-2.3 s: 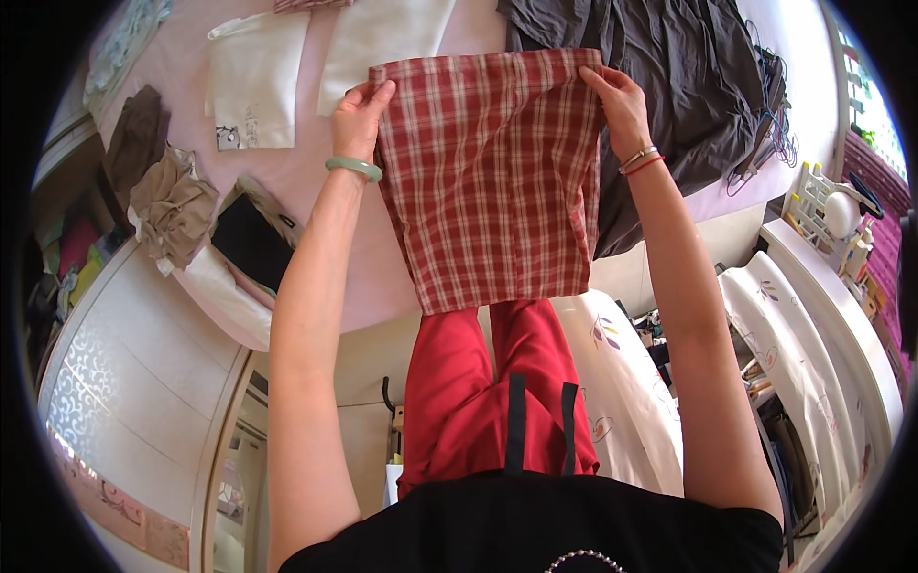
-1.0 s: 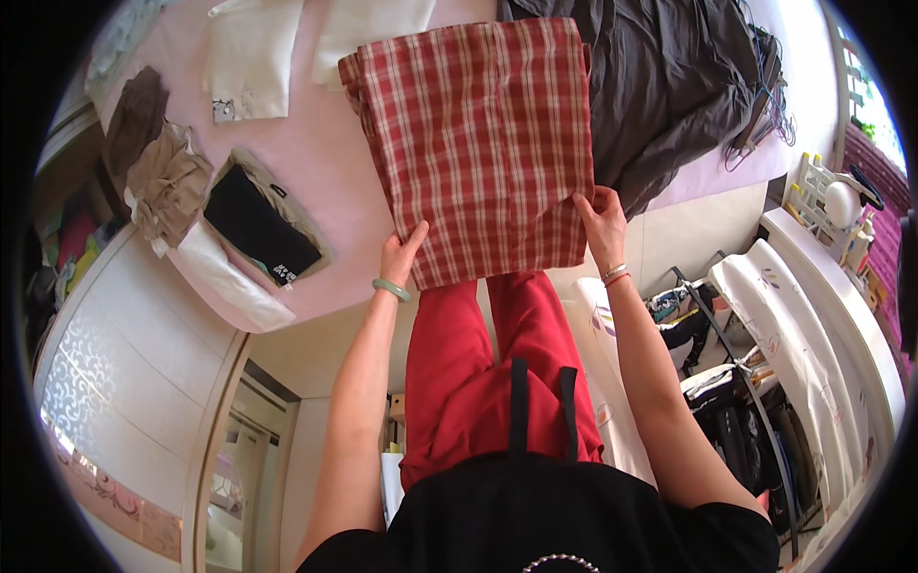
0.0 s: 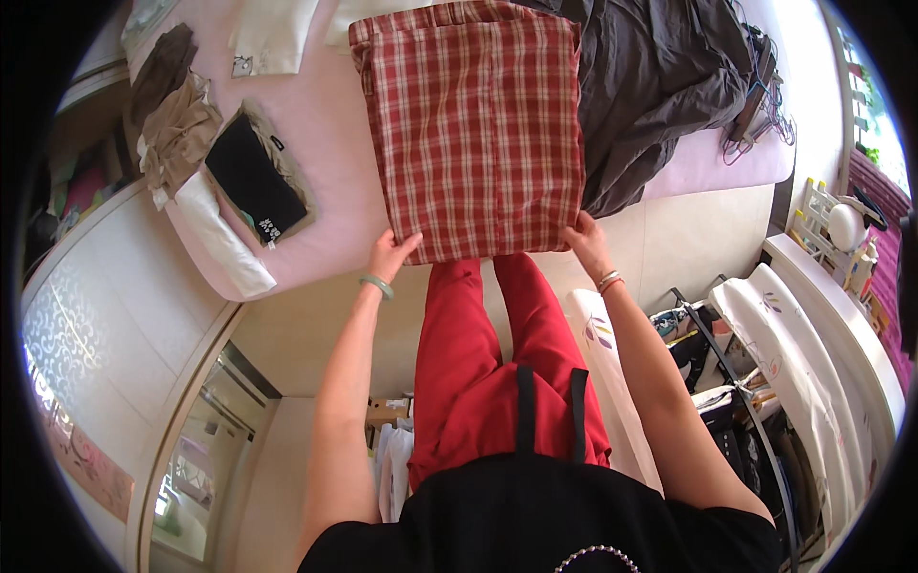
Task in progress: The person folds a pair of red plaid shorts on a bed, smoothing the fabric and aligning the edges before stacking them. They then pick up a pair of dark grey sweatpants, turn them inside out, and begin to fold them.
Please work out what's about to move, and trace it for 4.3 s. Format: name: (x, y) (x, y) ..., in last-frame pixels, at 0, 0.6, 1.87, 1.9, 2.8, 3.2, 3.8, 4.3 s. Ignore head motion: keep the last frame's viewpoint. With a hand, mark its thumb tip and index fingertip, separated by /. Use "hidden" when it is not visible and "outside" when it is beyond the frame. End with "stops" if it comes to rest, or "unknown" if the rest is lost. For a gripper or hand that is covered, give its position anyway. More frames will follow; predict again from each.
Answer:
left hand: (417, 234)/(410, 233) (372, 73)/(370, 75) (393, 115)/(392, 121) (393, 115)/(393, 122) (461, 97)/(463, 55) (416, 78)/(403, 39) (394, 68)/(385, 82) (380, 65)/(381, 79)
right hand: (561, 222)/(562, 217) (556, 82)/(562, 79) (550, 78)/(550, 81) (551, 79)/(551, 82) (462, 85)/(472, 38) (512, 64)/(524, 27) (550, 71)/(561, 77) (556, 70)/(550, 82)

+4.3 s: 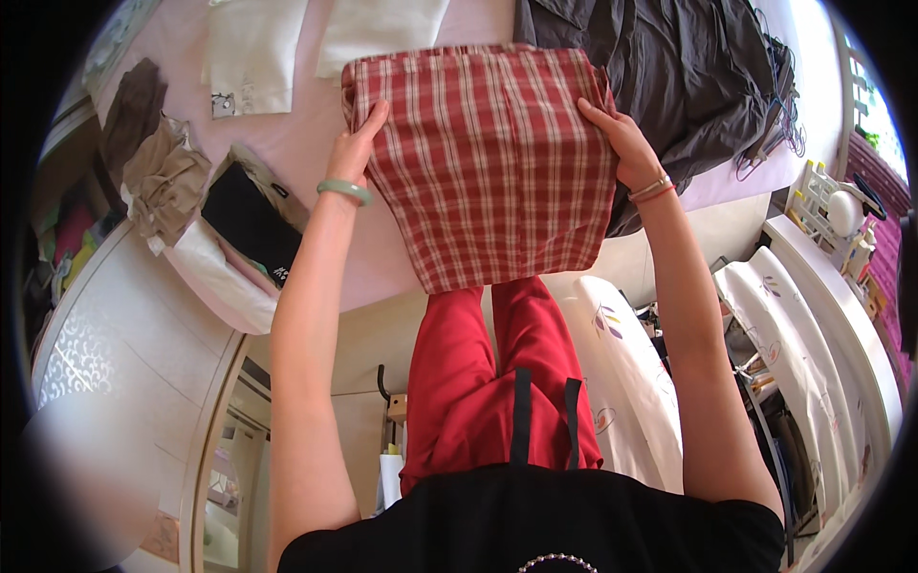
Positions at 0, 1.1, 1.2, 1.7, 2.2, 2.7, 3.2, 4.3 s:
red plaid shorts: (491, 165) (492, 110) (495, 112) (492, 109) (491, 98) stops
left hand: (387, 99)/(385, 106) (370, 222)/(396, 217) (371, 232)/(396, 225) (438, 219)/(445, 183) (450, 184)/(463, 146) (493, 12)/outside (407, 22)/outside (476, 142)/(490, 98)
right hand: (583, 100)/(572, 107) (610, 211)/(583, 198) (616, 222)/(590, 210) (527, 219)/(519, 189) (521, 143)/(519, 99) (476, 8)/outside (566, 21)/outside (505, 120)/(523, 65)

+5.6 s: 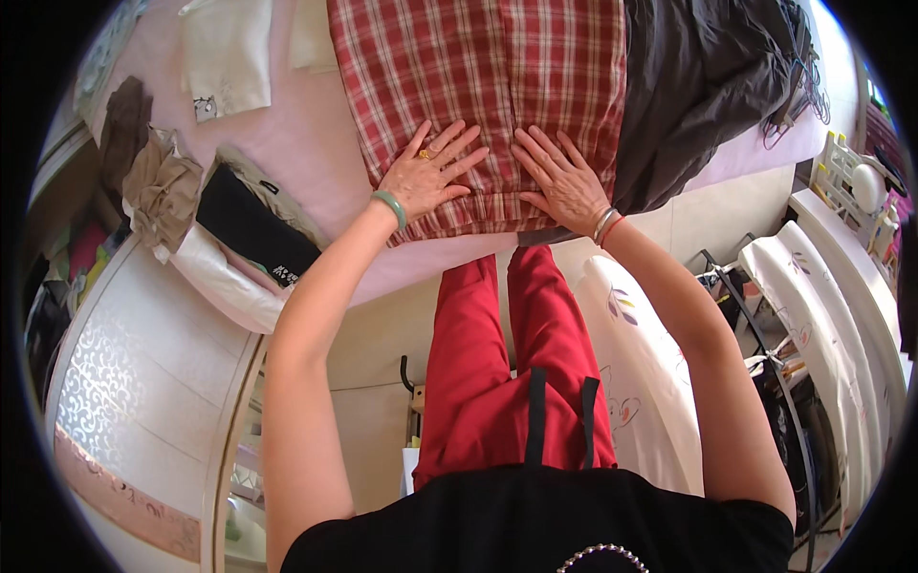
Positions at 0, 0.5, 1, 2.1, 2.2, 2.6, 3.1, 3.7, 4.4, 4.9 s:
red plaid shorts: (485, 97) (486, 93) (485, 95) (476, 38) (479, 38) (476, 40) (477, 42) (476, 41) (471, 35) (467, 40)
left hand: (470, 187)/(489, 146) (437, 250)/(453, 199) (453, 187)/(472, 147) (388, 124)/(387, 117) (381, 116)/(381, 118) (360, 98)/(362, 97) (360, 84)/(360, 84) (371, 70)/(371, 79) (370, 129)/(367, 115) (402, 171)/(424, 147)
right hand: (521, 194)/(514, 143) (552, 223)/(525, 182) (557, 209)/(524, 181) (612, 31)/(587, 21) (630, 48)/(608, 26) (621, 58)/(632, 49) (585, 62)/(623, 32) (526, 73)/(537, 27) (471, 98)/(461, 91) (484, 139)/(452, 109)

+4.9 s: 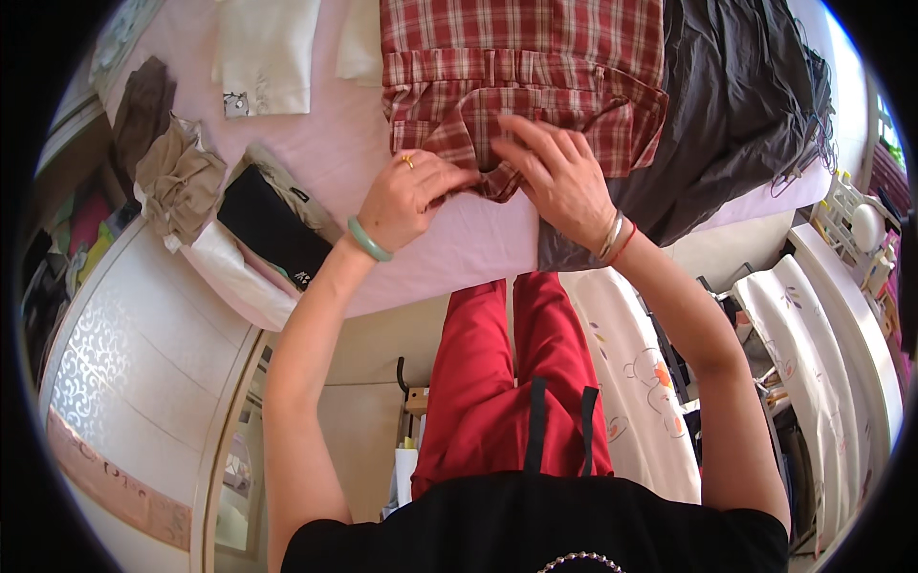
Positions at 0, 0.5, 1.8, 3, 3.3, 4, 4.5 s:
red plaid shorts: (522, 77) (521, 81) (524, 77) (522, 64) (524, 66) (522, 65) (530, 59)
left hand: (442, 196)/(469, 177) (467, 166)/(455, 141) (422, 161)/(416, 140) (377, 108)/(383, 116) (392, 142)/(400, 139) (382, 120)/(383, 114) (440, 125)/(428, 88)
right hand: (526, 176)/(501, 145) (536, 138)/(524, 87) (552, 173)/(565, 151) (626, 101)/(638, 91) (629, 120)/(642, 104) (631, 121)/(642, 103) (611, 134)/(631, 93)

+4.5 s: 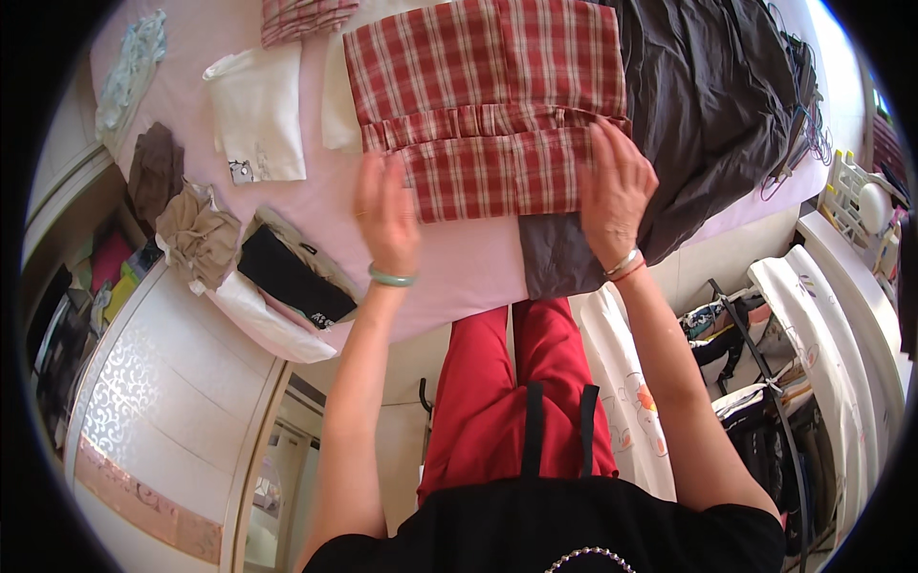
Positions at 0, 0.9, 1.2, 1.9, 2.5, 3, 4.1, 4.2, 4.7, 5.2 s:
red plaid shorts: (488, 112) (487, 119) (483, 118) (491, 108) (496, 159) (483, 124) stops
left hand: (416, 185)/(399, 155) (422, 171)/(404, 130) (447, 181)/(442, 139) (464, 213)/(500, 168) (442, 257)/(480, 214) (317, 146)/(369, 141) (451, 136)/(437, 95) (450, 136)/(434, 96) (437, 134)/(413, 94) (391, 150)/(381, 158)
right hand: (576, 170)/(590, 128) (565, 154)/(577, 100) (570, 153)/(593, 105) (539, 206)/(512, 159) (570, 233)/(526, 203) (558, 99)/(538, 83) (484, 127)/(487, 66) (493, 118)/(500, 58) (541, 83)/(554, 39) (606, 96)/(626, 92)

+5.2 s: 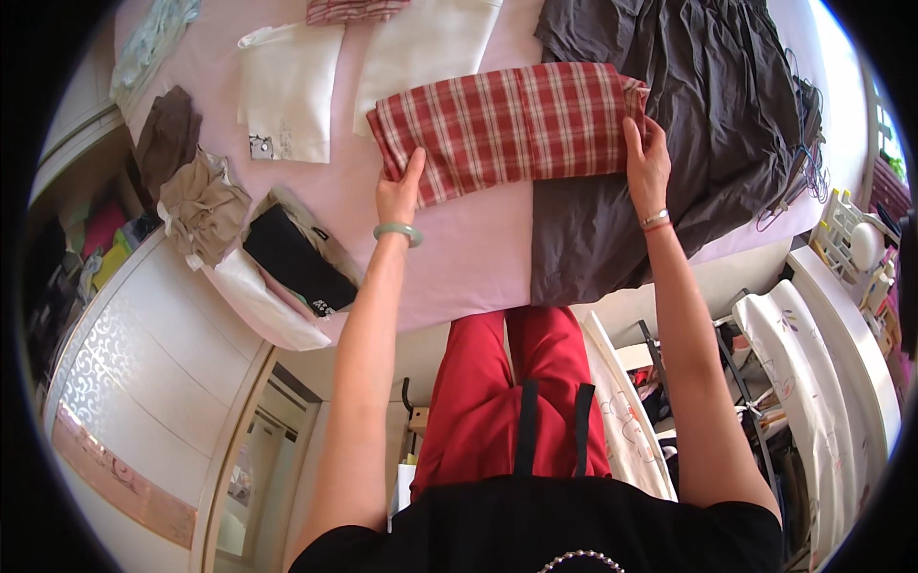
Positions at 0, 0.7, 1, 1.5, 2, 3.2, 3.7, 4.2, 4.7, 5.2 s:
red plaid shorts: (505, 129) (441, 211) (443, 212) (443, 204) (414, 179) stops
plain white folded garment: (425, 46) (425, 46) (425, 46) (425, 46) (426, 63) (443, 219) (441, 212) (441, 215) (464, 220) (464, 220)
left hand: (419, 146)/(404, 153) (396, 293)/(382, 286) (441, 236)/(421, 207) (418, 225)/(385, 201) (395, 88)/(405, 95) (445, 264)/(414, 237) (462, 223)/(432, 193) (453, 232)/(423, 200) (457, 224)/(423, 189) (600, 28)/outside
right hand: (627, 121)/(644, 119) (514, 142)/(526, 102) (468, 187)/(453, 136) (477, 156)/(466, 114) (457, 17)/(461, 21) (479, 233)/(470, 184) (455, 210)/(433, 164) (452, 217)/(431, 170) (487, 184)/(491, 131) (761, 133)/(719, 92)

